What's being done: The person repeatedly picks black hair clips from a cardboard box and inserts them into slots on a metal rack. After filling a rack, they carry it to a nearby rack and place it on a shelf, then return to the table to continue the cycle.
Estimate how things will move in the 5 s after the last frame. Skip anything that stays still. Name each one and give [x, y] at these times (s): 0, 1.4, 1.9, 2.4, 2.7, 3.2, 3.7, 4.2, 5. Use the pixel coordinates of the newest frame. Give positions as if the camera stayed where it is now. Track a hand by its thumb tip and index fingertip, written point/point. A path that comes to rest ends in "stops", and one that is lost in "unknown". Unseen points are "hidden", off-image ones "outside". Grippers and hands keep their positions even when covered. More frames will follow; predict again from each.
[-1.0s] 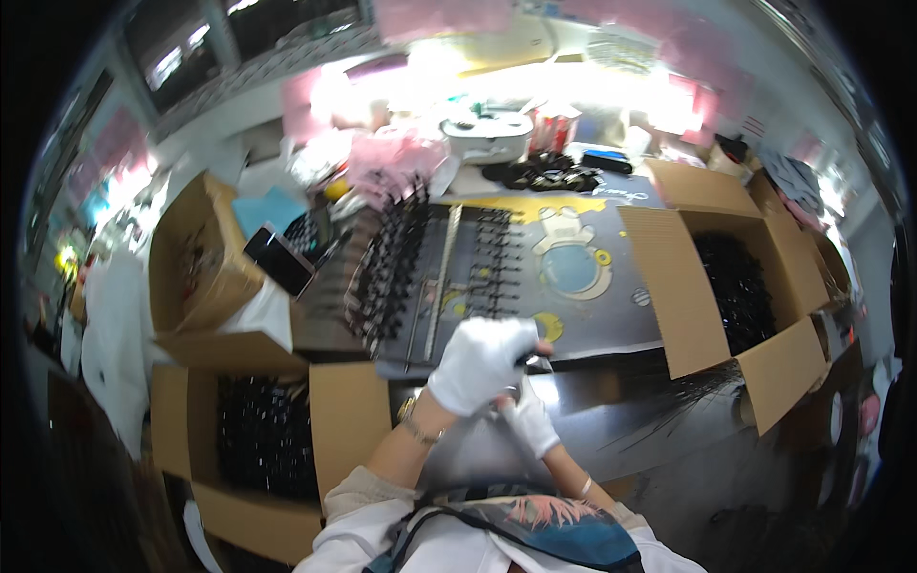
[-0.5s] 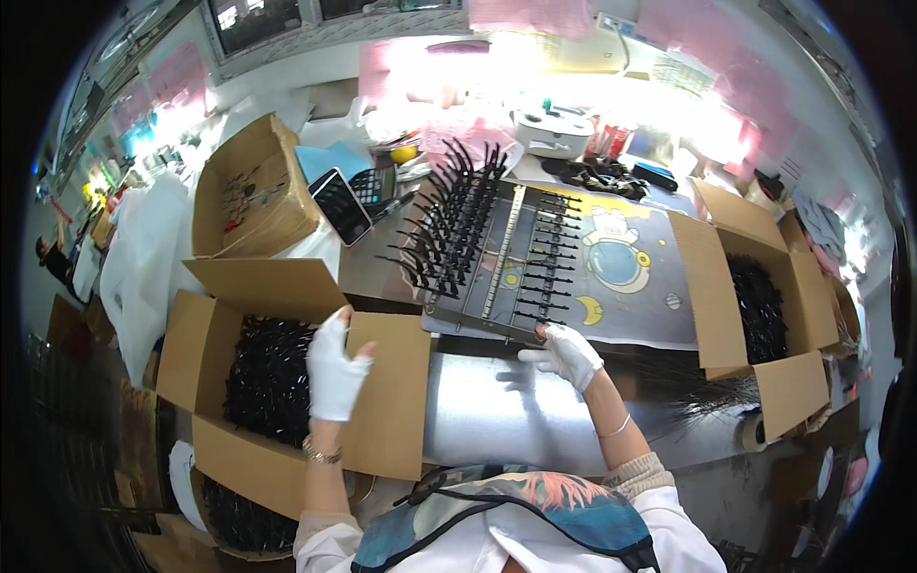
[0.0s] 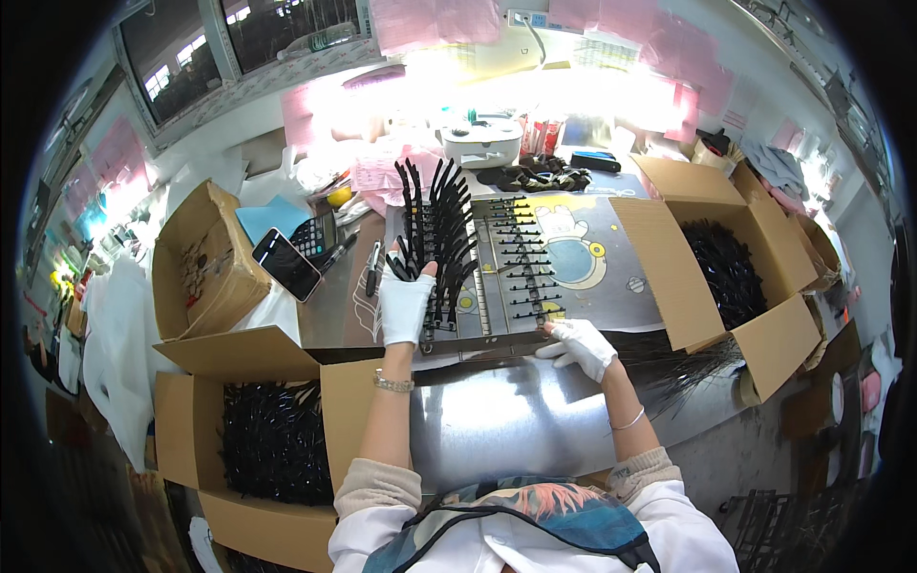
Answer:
metal slotted rack: [479, 272] [505, 272] stops
bunch of black hair clips: [456, 286] [495, 302] [686, 236] hidden hidden hidden hidden hidden hidden
bunch of black hair clips: [407, 265] [426, 299] [493, 267] [415, 324] [295, 402] hidden hidden hidden hidden
bunch of black hair clips: hidden [446, 213] [446, 213] [446, 213] [446, 213] [442, 210] [457, 194] [475, 202] [461, 223]
bunch of black hair clips: hidden [417, 230] [417, 230] [417, 230] [417, 230] [399, 223] [413, 191] [423, 194] [410, 215]
left hand: [433, 263]/[400, 237] [431, 275]/[439, 290] [500, 269]/[494, 265] [393, 276]/[403, 309] [309, 404]/[291, 400] [429, 238]/[379, 218] [436, 201]/[409, 176] [454, 195]/[448, 196] [438, 206]/[431, 222]
right hand: [544, 322]/[539, 328] [518, 258]/[508, 270] [675, 222]/[682, 232] [608, 297]/[609, 295] [504, 319]/[505, 304] [427, 221]/[465, 191] [440, 199]/[471, 182] [453, 203]/[482, 190] [468, 197]/[463, 204]

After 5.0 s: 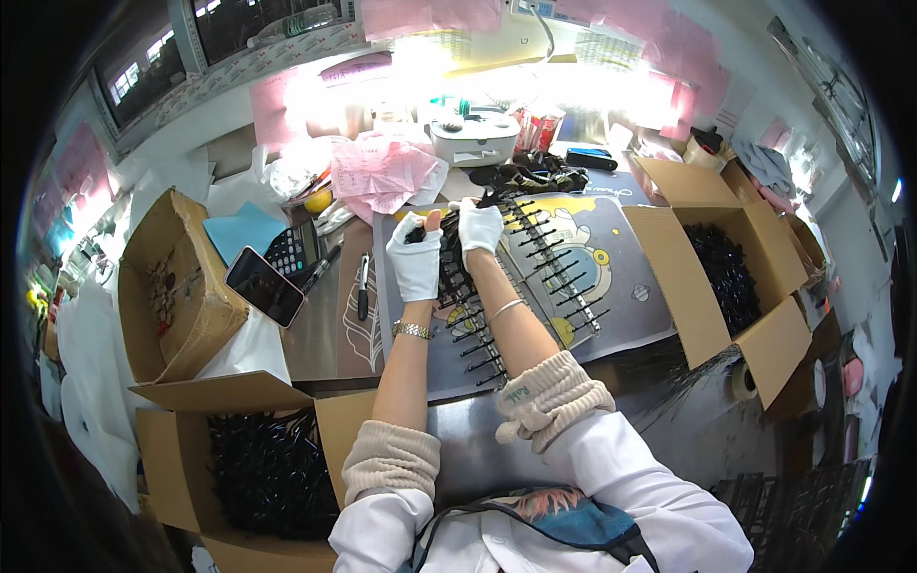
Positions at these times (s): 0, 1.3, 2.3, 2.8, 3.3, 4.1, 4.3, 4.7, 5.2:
metal slotted rack: [514, 285] [514, 285] [514, 285] [507, 289] [504, 243] [497, 274] [467, 304] [278, 553] outside
bunch of black hair clips: [456, 229] [533, 310] [748, 264] hidden hidden hidden hidden hidden hidden
bunch of black hair clips: [417, 235] [475, 221] [393, 285] [295, 468] hidden hidden hidden hidden hidden
left hand: [438, 215]/[429, 233] [477, 215]/[472, 213] [313, 244]/[336, 266] [293, 431]/[278, 442] [482, 471]/[479, 457] [556, 341]/[553, 357] [506, 404]/[495, 426] outside outside
right hand: [464, 201]/[458, 208] [533, 265]/[529, 288] [740, 257]/[753, 254] [566, 383]/[560, 362] [533, 310]/[551, 290] [480, 225]/[487, 217] [608, 196]/[573, 221] [316, 524]/[301, 508] [309, 512]/[306, 509]

